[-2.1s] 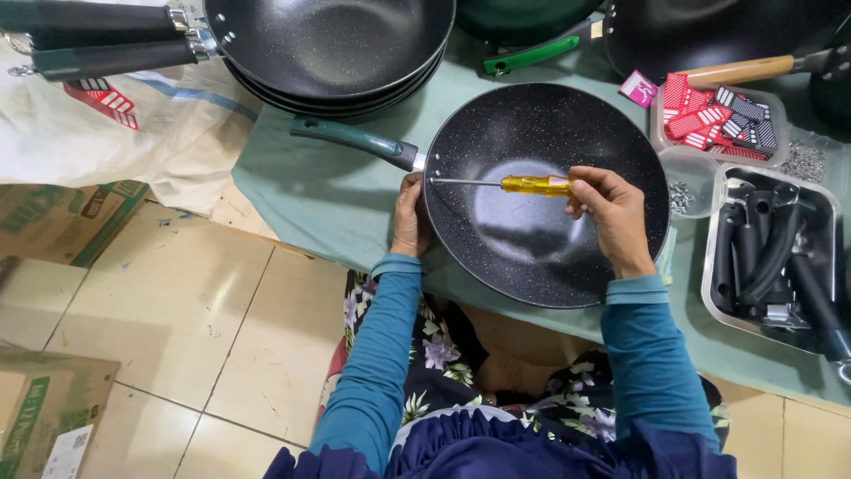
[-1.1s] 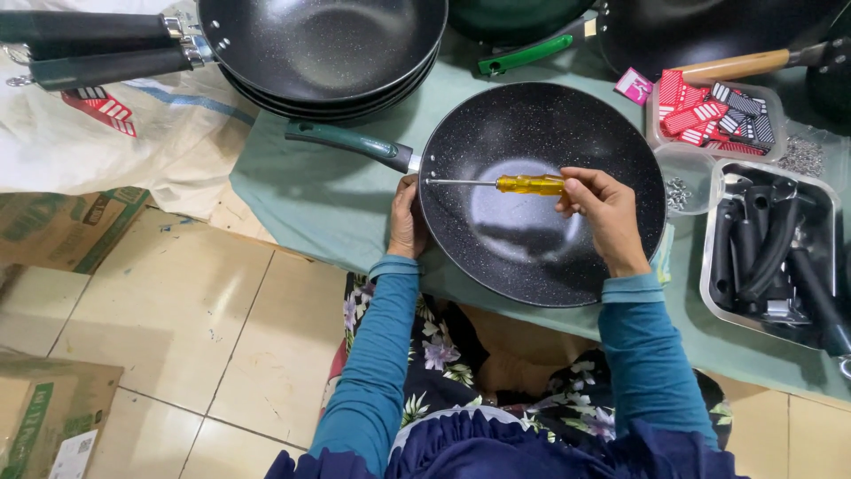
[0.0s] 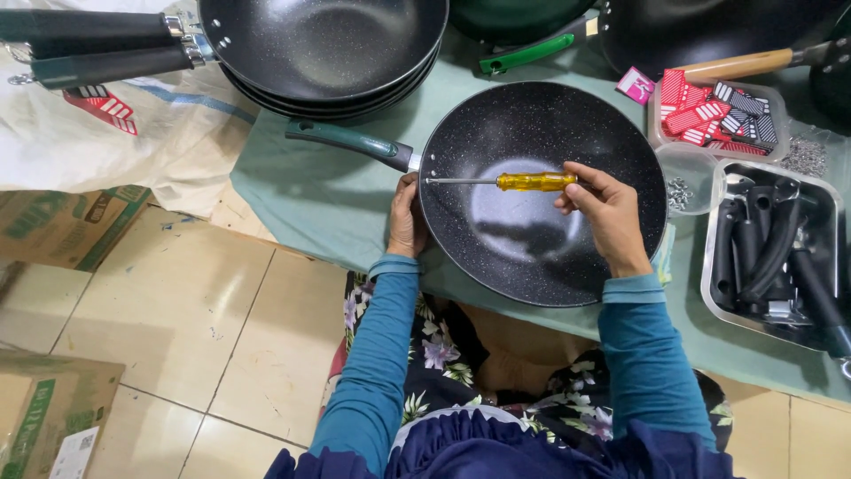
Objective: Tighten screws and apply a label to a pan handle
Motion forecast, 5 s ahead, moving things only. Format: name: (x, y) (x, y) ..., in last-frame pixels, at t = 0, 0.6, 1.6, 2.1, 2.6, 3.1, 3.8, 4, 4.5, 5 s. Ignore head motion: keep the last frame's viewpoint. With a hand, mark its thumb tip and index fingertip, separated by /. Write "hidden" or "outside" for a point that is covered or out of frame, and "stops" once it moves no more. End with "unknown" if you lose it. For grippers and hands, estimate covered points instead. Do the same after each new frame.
left hand: (420, 181)/(422, 180) (419, 181)/(420, 177) (418, 179)/(421, 184) (418, 177)/(421, 183) (418, 179)/(423, 186) (418, 180)/(421, 180) (422, 177)/(432, 164) (420, 182)/(428, 173) stops
right hand: (565, 188)/(566, 166) (563, 188)/(562, 167) (567, 186)/(565, 165) (563, 186)/(561, 165) (565, 182)/(562, 166) (566, 186)/(563, 166) (576, 177)/(572, 160) stops

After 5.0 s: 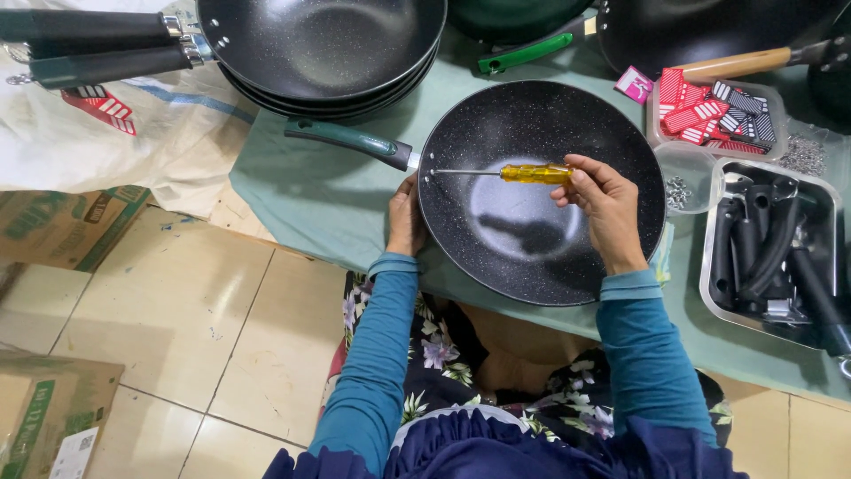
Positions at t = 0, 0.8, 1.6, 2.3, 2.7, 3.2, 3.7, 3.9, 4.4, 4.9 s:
right hand: (573, 174)/(567, 158) (570, 173)/(564, 158) (565, 176)/(567, 157) (562, 155)/(561, 147) (562, 164)/(561, 146) (563, 161)/(562, 147) (565, 160)/(562, 150) (567, 162)/(564, 149) (562, 164)/(556, 155) (556, 171)/(553, 157)

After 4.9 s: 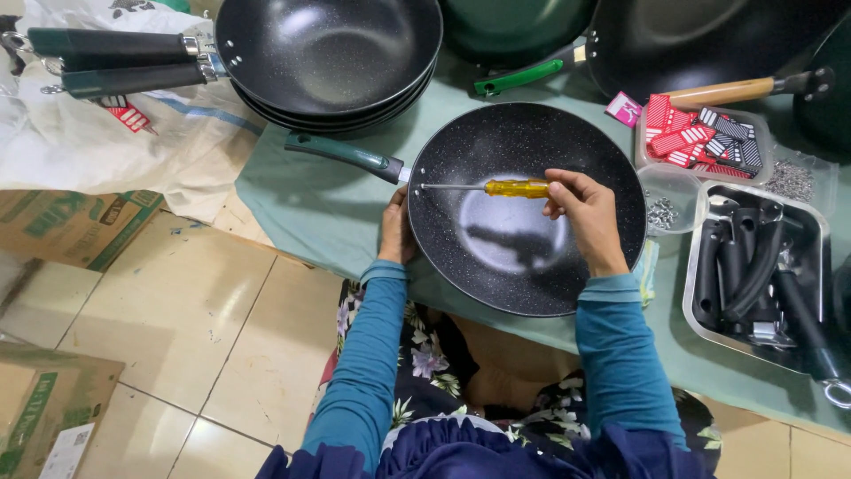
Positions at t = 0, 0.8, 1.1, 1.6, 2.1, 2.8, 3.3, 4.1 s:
yellow-handled screwdriver: (497, 188) (499, 187) (498, 186) (499, 186) (505, 174) stops
right hand: (549, 186)/(548, 173) (550, 187)/(549, 173) (548, 189)/(549, 171) (547, 186)/(545, 169) (557, 175)/(554, 160) (563, 174)/(560, 159) (563, 175)/(559, 157) (560, 181)/(560, 168)

